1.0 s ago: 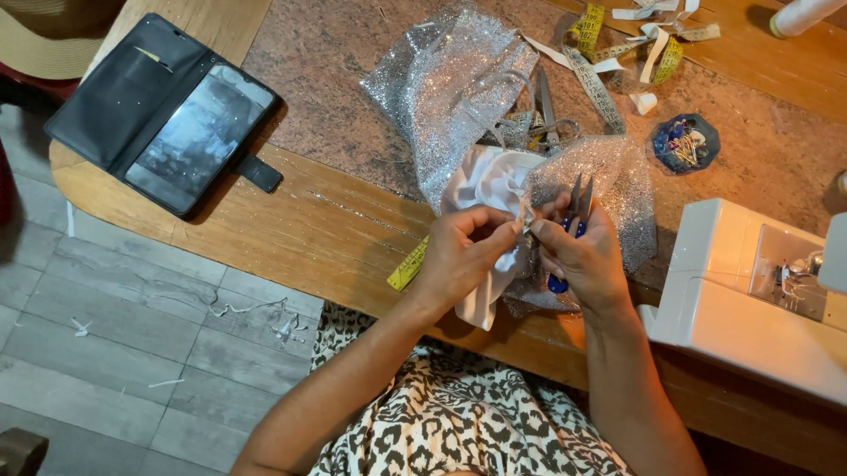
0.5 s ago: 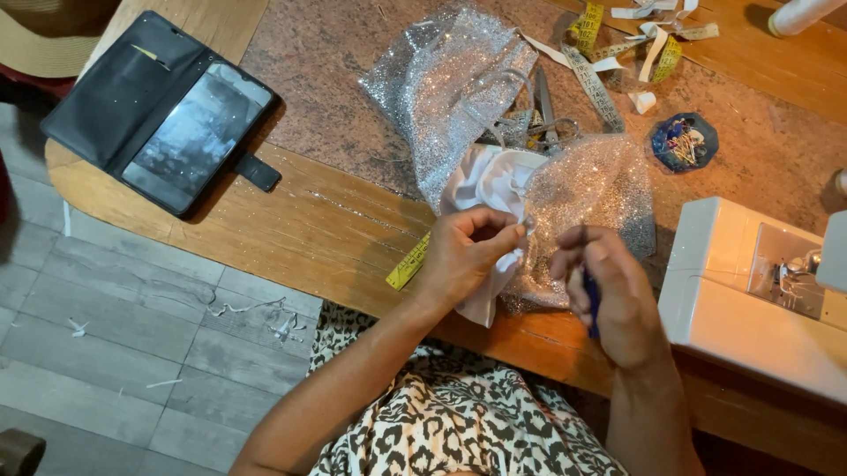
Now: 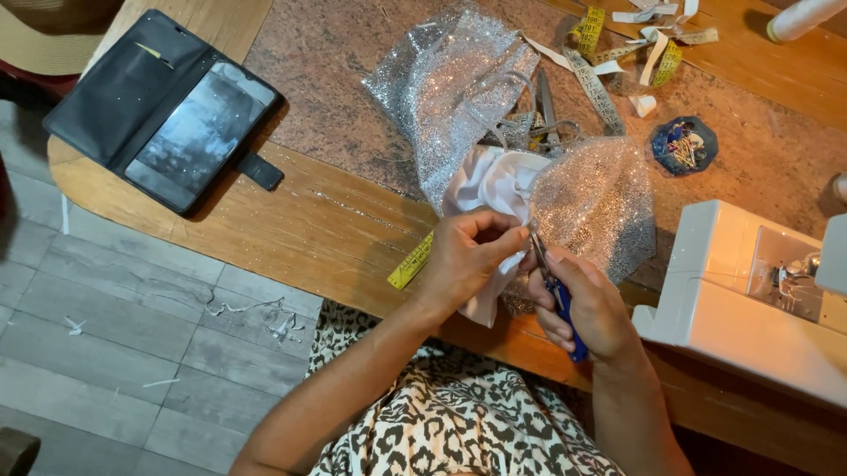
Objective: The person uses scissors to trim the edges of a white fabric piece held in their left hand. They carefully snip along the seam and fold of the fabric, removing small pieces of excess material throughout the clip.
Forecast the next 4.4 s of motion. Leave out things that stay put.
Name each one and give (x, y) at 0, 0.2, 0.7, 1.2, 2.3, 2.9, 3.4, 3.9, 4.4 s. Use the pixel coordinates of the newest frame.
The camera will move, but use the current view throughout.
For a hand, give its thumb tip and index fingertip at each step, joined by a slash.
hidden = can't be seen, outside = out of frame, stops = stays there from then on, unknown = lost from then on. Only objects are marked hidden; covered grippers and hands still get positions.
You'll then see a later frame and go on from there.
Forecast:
blue-handled thread snips: (560, 295) (559, 294) (558, 292) (571, 305) (572, 235) (576, 233) (578, 233) (573, 231) (571, 304)
right hand: (553, 253)/(525, 269) (551, 253)/(524, 267) (547, 251)/(525, 266) (554, 255)/(540, 256) (537, 231)/(552, 212) (535, 230)/(559, 213) (528, 230)/(559, 212) (534, 225)/(560, 208) (565, 261)/(533, 271)

